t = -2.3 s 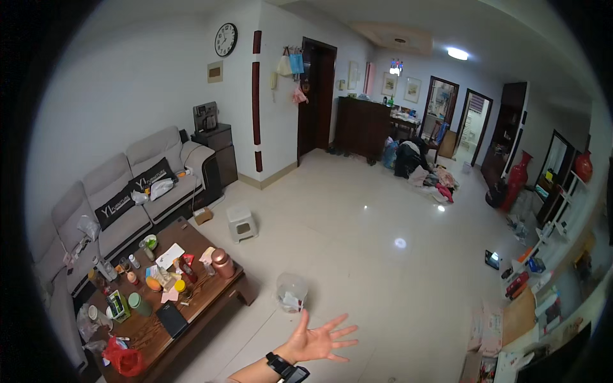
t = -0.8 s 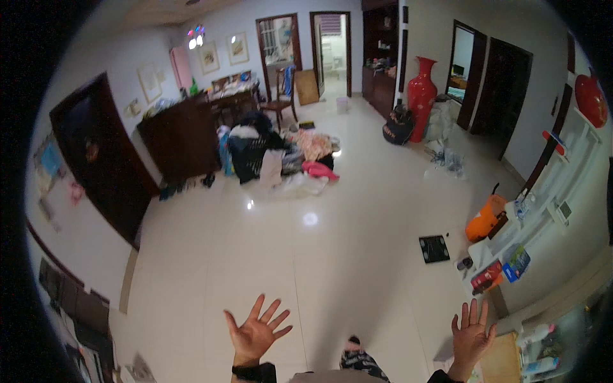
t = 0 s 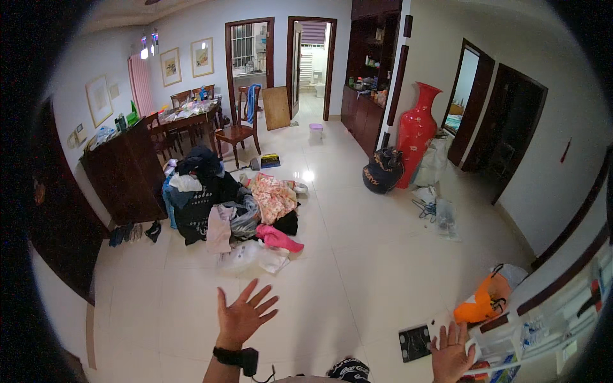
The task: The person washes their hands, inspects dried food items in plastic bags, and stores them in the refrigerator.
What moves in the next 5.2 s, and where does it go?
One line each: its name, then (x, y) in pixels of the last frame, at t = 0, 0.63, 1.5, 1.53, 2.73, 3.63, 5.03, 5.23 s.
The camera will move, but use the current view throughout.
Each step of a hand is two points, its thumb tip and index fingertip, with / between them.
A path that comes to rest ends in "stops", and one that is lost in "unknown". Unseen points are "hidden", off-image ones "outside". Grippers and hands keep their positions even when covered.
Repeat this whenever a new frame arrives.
left hand: (217, 287)/(256, 280) (295, 157)/(305, 156) (330, 91)/(333, 92) (330, 91)/(332, 92) (316, 77)/(316, 78) (315, 72)/(318, 72) (330, 69)/(331, 70) (332, 70)/(333, 70)
right hand: (479, 347)/(466, 322) (416, 146)/(405, 141) (392, 98)/(389, 98) (389, 96)/(386, 96) (352, 77)/(349, 77) (339, 74)/(338, 74) stops

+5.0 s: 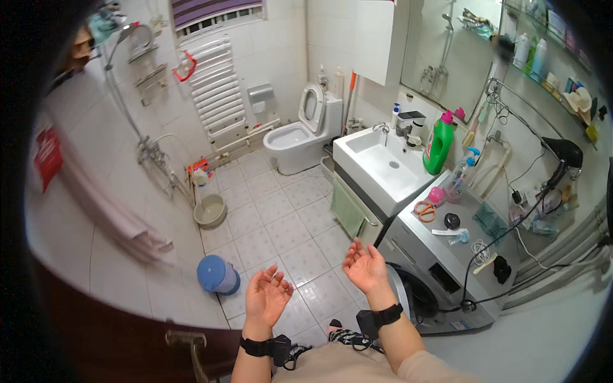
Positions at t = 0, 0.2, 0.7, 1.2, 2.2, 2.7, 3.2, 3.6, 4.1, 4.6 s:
left hand: (260, 270)/(274, 269) (270, 201)/(280, 199) (331, 108)/(337, 109) (367, 97)/(371, 99) (402, 115)/(404, 120) (409, 120)/(412, 123) (412, 125)/(415, 130) (413, 121)/(415, 125) (400, 107)/(407, 106) (404, 95)/(409, 93)
right hand: (367, 244)/(356, 241) (355, 192)/(345, 188) (391, 145)/(384, 139) (413, 126)/(408, 125) (401, 131)/(403, 135) (415, 123)/(413, 121) (409, 132)/(408, 134) (420, 119)/(417, 121) (408, 120)/(407, 123) (413, 96)/(410, 96)

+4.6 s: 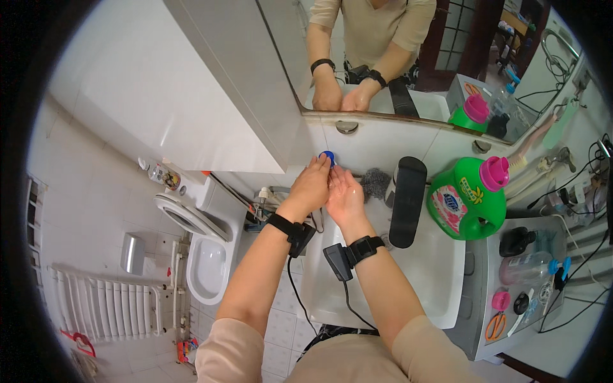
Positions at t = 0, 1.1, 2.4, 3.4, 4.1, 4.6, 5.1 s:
left hand: (325, 181)/(327, 157) (362, 244)/(367, 233) (390, 277)/(404, 264) (370, 244)/(378, 260) (362, 235)/(381, 239) (384, 237)/(400, 234) (365, 232)/(382, 237)
right hand: (349, 168)/(335, 163) (367, 262)/(368, 236) (386, 251)/(379, 259) (372, 267)/(369, 260) (371, 271)/(366, 254) (392, 241)/(382, 245) (428, 200)/(408, 220)

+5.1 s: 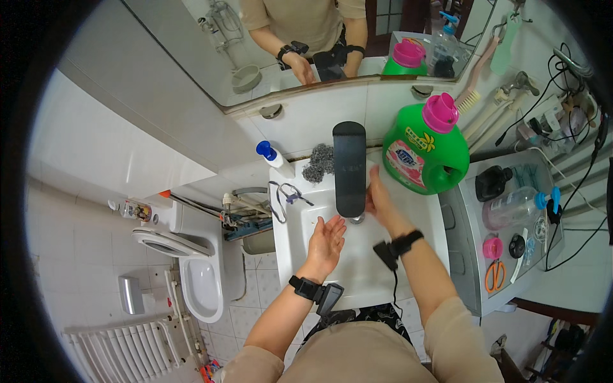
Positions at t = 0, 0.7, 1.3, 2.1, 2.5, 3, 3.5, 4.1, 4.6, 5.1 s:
left hand: (319, 216)/(339, 217) (323, 202)/(338, 201) (334, 205)/(346, 203) (368, 196)/(370, 205) (328, 201)/(347, 202) (336, 207)/(352, 209) (356, 183)/(358, 188) (341, 231)/(340, 226) (347, 246)/(351, 240) (339, 240)/(343, 232)
right hand: (377, 167)/(362, 193) (357, 208)/(352, 209) (341, 197)/(345, 207) (372, 217)/(369, 226) (337, 208)/(334, 204) (333, 214)/(335, 214) (394, 236)/(391, 233) (357, 202)/(347, 203) (343, 221)/(340, 223) (321, 234)/(315, 226)

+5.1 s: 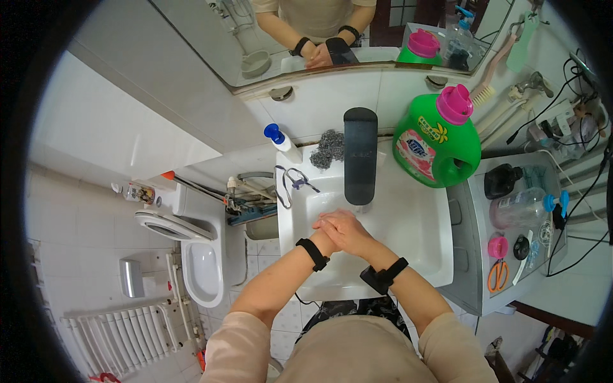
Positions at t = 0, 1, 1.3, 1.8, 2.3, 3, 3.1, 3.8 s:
left hand: (342, 231)/(347, 223) (368, 194)/(372, 196) (360, 207)/(361, 205) (294, 292)/(316, 243) (272, 296)/(311, 271) outside outside unknown
right hand: (324, 224)/(319, 215) (378, 206)/(380, 195) (386, 179)/(379, 154) (410, 262)/(405, 218) (385, 319)/(392, 285) outside outside unknown

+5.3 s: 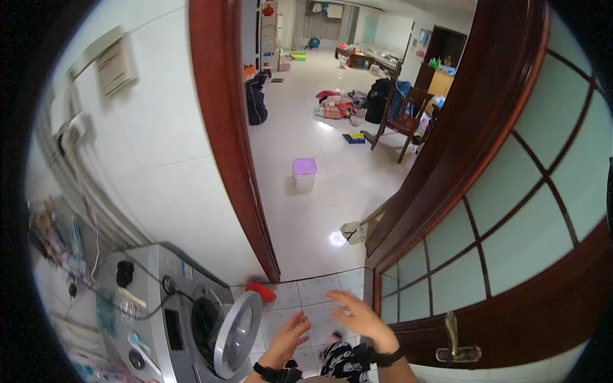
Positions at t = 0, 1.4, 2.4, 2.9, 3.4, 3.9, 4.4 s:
blue cloth: (398, 99) (398, 99) (397, 94) (331, 69) (306, 58) (313, 53) (308, 49)
left hand: (308, 324)/(301, 314) (330, 74)/(325, 78) (316, 60)/(314, 63) (321, 55)/(320, 57) (310, 52)/(309, 53) (308, 45)/(309, 46) (311, 42)/(312, 43)
right hand: (335, 313)/(329, 295) (398, 93)/(405, 95) (381, 85)/(384, 86) (331, 56)/(331, 58) (311, 43)/(308, 43) stops

